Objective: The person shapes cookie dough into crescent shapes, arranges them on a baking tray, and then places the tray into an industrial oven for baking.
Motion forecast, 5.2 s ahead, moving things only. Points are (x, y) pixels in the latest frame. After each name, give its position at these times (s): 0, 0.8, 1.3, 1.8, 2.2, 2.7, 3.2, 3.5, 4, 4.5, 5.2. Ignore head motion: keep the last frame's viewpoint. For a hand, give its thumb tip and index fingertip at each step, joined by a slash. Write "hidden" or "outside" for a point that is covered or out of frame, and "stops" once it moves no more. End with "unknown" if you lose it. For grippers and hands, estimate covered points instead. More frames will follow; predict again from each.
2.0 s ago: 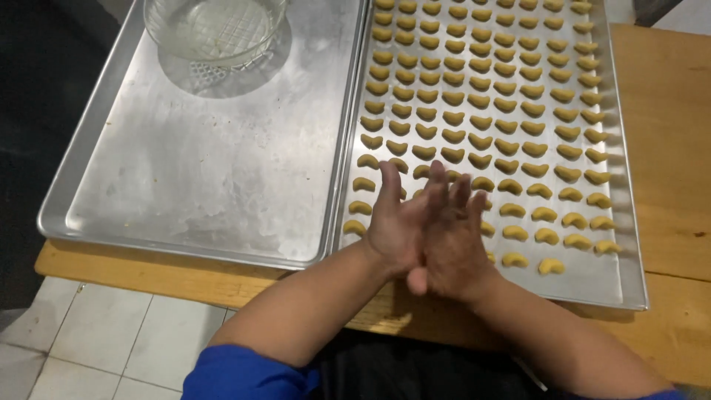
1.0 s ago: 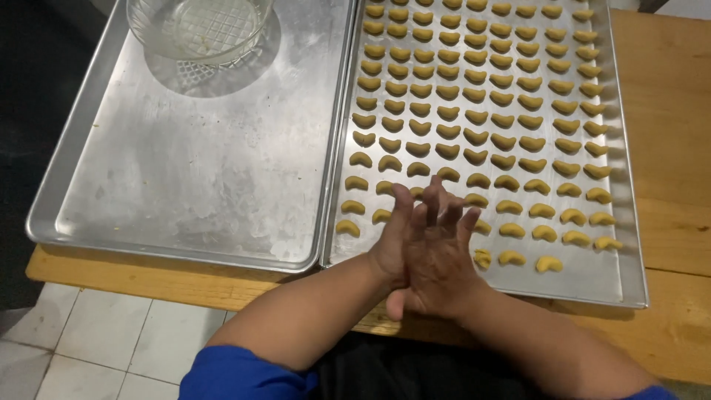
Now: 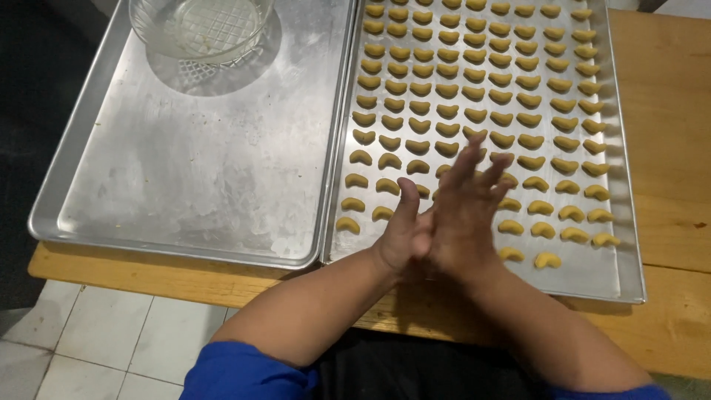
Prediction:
small yellow cookie dough piece: hidden (439, 231) hidden hidden hidden (436, 233) (416, 226) (414, 230) (394, 223) (373, 234) (372, 236)
left hand: (396, 165)/(483, 173) (379, 175)/(454, 179) (378, 180)/(458, 170) (394, 202)/(466, 173) (403, 191)/(469, 149) (390, 182)/(467, 178) (367, 170)/(436, 155) (405, 188)/(417, 148) (302, 143)/(334, 122) (311, 140)/(329, 123) (307, 140)/(325, 122)
right hand: (413, 254)/(462, 150) (456, 220)/(480, 132) (395, 306)/(443, 185) (433, 246)/(497, 147) (424, 258)/(472, 152) (459, 230)/(504, 137) (415, 234)/(422, 217) (407, 228)/(406, 224) (393, 227)/(396, 212) (374, 240)/(375, 228) (375, 240)/(376, 224)

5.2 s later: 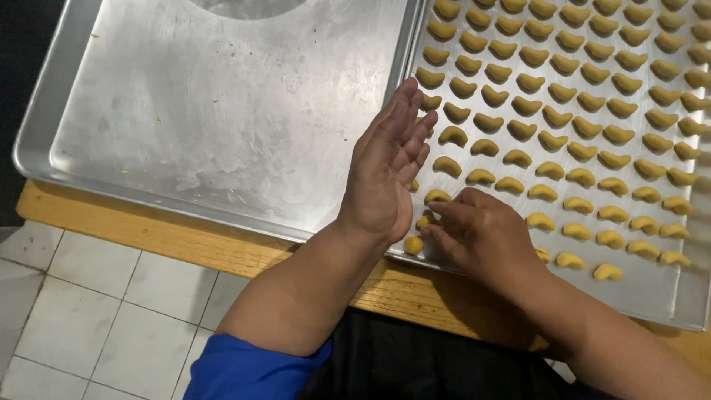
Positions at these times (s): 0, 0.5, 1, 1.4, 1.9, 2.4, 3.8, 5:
small yellow cookie dough piece: (413, 244) (410, 244) (454, 236) (587, 250) hidden hidden hidden (639, 265)
left hand: (399, 109)/(406, 81) (402, 110)/(411, 83) (456, 129)/(476, 105) (561, 148)/(631, 186) (608, 157)/outside (594, 178)/(646, 182) (695, 220)/(693, 167) (558, 165)/(672, 187)
right hand: (430, 229)/(432, 211) (407, 226)/(403, 212) (461, 240)/(449, 216) outside/(669, 143) (531, 346)/(621, 227) (628, 269)/(704, 155) (607, 275)/outside (651, 268)/(692, 188)

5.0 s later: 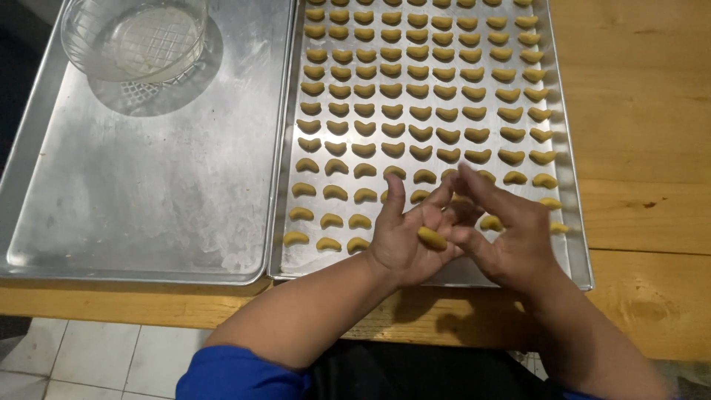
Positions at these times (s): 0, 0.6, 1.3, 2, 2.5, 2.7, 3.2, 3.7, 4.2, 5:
small yellow cookie dough piece: (431, 238) (492, 244) (550, 249) (497, 250) (536, 250) stops
small yellow cookie dough piece: hidden hidden (440, 248) (440, 248) (441, 243) (441, 241) (441, 234) hidden hidden hidden
left hand: (375, 173)/(465, 170) (521, 215)/(513, 178) (459, 169)/(478, 166) (459, 161)/(471, 158) (437, 158)/(458, 155) (435, 159)/(452, 150) (402, 162)/(478, 174) (392, 174)/(461, 176) (391, 177)/(478, 159) (403, 181)/(480, 158)
right hand: (447, 239)/(462, 168) (496, 260)/(492, 256) (550, 255)/(551, 240) (501, 261)/(502, 245) (434, 261)/(428, 248) (432, 263)/(429, 257) (454, 233)/(439, 133) (398, 309)/(431, 192) (460, 235)/(521, 131) (441, 253)/(475, 148)

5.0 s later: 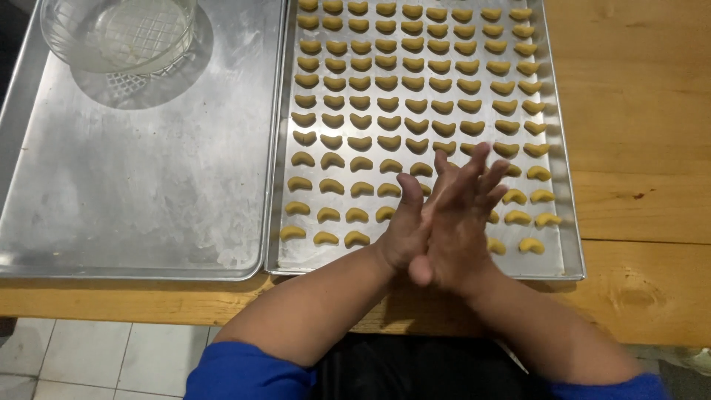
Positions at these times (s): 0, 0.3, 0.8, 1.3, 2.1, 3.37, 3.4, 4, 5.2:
small yellow cookie dough piece: hidden hidden (438, 225) (453, 237) (424, 243) hidden hidden hidden (427, 242)
left hand: (405, 178)/(481, 155) (402, 177)/(484, 151) (395, 166)/(467, 156) (446, 190)/(460, 144) (366, 169)/(379, 146) (415, 199)/(413, 172) (416, 200)/(415, 176) (416, 216)/(418, 207) (268, 158)/(275, 151)
right hand: (446, 250)/(477, 145) (445, 238)/(506, 139) (446, 236)/(464, 206) (451, 238)/(450, 224) (430, 243)/(427, 230) (418, 236)/(414, 232) (417, 237)/(415, 233) (402, 225)/(416, 233) (532, 153)/(555, 139)

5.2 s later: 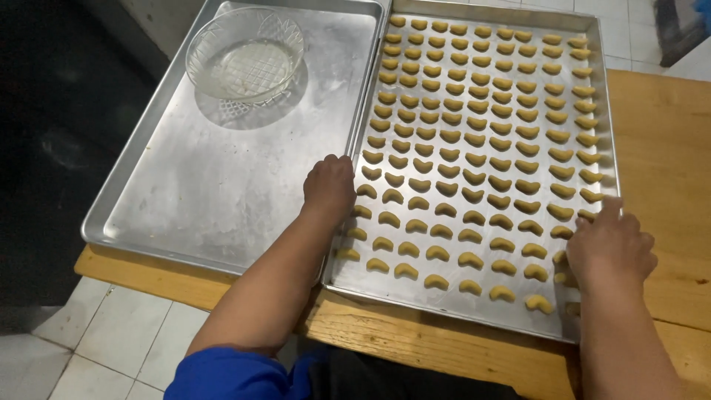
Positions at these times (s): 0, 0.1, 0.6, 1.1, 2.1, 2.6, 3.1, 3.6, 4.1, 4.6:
small yellow cookie dough piece: (470, 287) (469, 286) (476, 301) (474, 299) (466, 301) (475, 300) (469, 300) (475, 291) stops
left hand: (336, 186)/(343, 181) (336, 185)/(343, 182) (339, 194)/(347, 186) (344, 195)/(346, 182) (353, 176)/(340, 175) (359, 182)/(348, 184) (358, 182)/(345, 187) (360, 192)/(357, 167) (350, 198)/(352, 165) (352, 202)/(354, 163)
right hand: (585, 218)/(610, 209) (592, 212)/(611, 207) (607, 251)/(626, 244) (614, 250)/(621, 250) (610, 229)/(618, 262) (610, 217)/(603, 248) (614, 229)/(610, 244) (619, 220)/(615, 238) stops

